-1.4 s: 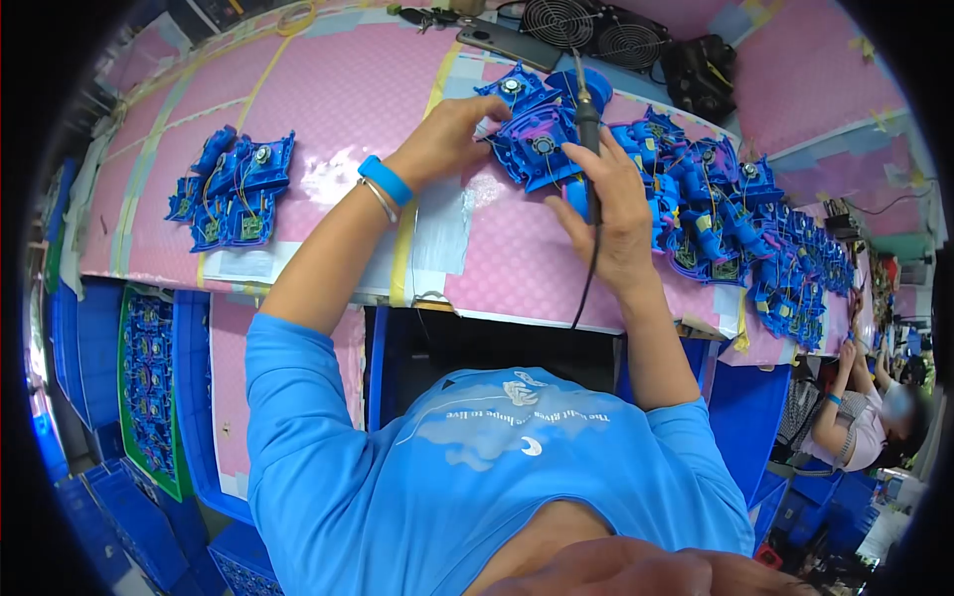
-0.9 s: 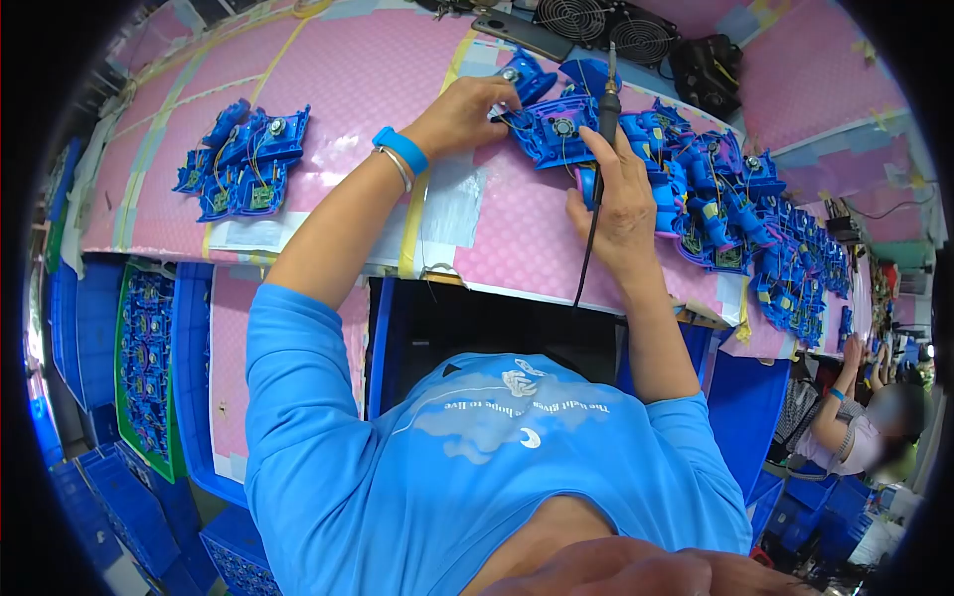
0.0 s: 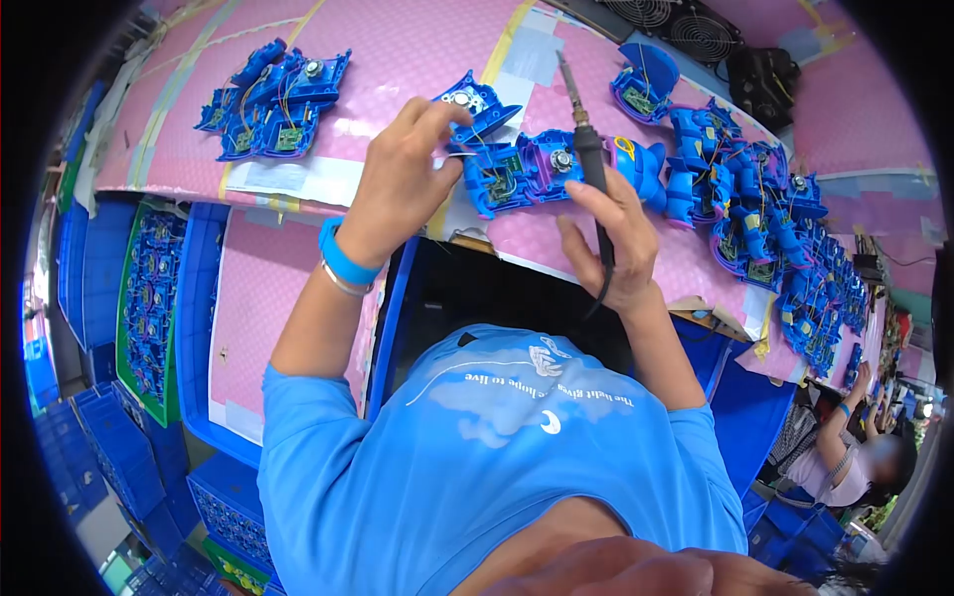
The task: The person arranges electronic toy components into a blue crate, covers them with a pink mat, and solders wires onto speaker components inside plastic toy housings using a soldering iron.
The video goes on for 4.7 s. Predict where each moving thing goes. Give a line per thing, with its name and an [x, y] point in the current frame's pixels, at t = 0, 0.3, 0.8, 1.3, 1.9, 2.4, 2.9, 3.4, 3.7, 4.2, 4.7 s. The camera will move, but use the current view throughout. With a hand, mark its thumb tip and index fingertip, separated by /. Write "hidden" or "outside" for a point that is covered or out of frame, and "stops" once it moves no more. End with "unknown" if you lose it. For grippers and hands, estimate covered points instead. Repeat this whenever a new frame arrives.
soldering iron with black handle: [589, 149] [520, 140] [520, 153] [517, 128] [521, 168] [505, 182] [500, 180] [492, 178] [486, 178] [484, 178] [497, 176]
blue toy housing half with speaker: [474, 109] [457, 113] [446, 148] [456, 142] stops
blue toy housing half with green circuit board: [499, 179] [484, 189] [504, 205] [504, 207] [495, 209] stops
blue toy housing with purple trim and speaker: [558, 162] [567, 154] [580, 125] stops
left hand: [450, 157]/[470, 122] [435, 171]/[441, 147] [433, 218]/[437, 182] [433, 192]/[429, 126] [408, 181]/[400, 187] [416, 184]/[408, 189] [416, 182]/[409, 188] [403, 184]/[397, 190] [404, 184]/[397, 192] [384, 219]/[381, 194] [419, 198]/[428, 180]
right hand: [569, 217]/[573, 183] [509, 216]/[511, 171] [499, 249]/[515, 181] [495, 217]/[509, 172] [543, 214]/[537, 193] [534, 217]/[521, 195] [529, 211]/[517, 190] [523, 208]/[510, 188] [515, 205]/[502, 188] [513, 207]/[499, 189] [528, 209]/[515, 186]

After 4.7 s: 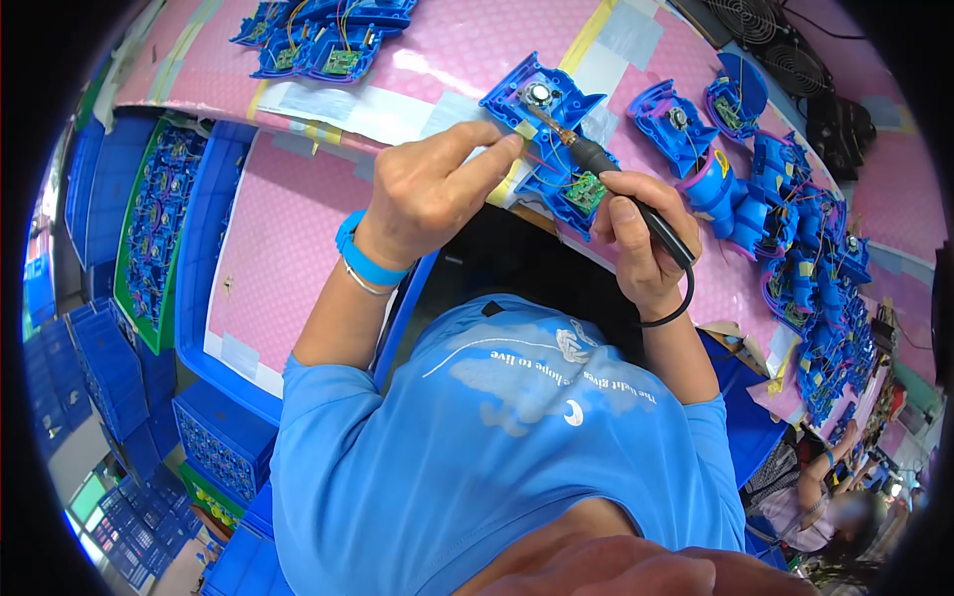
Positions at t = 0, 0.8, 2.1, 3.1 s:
blue toy housing half with green circuit board: [577, 194] [577, 194] [577, 194] [536, 193]
left hand: [492, 157]/[511, 140] [500, 140]/[511, 120] [485, 149]/[512, 134] [508, 132]/[516, 119]

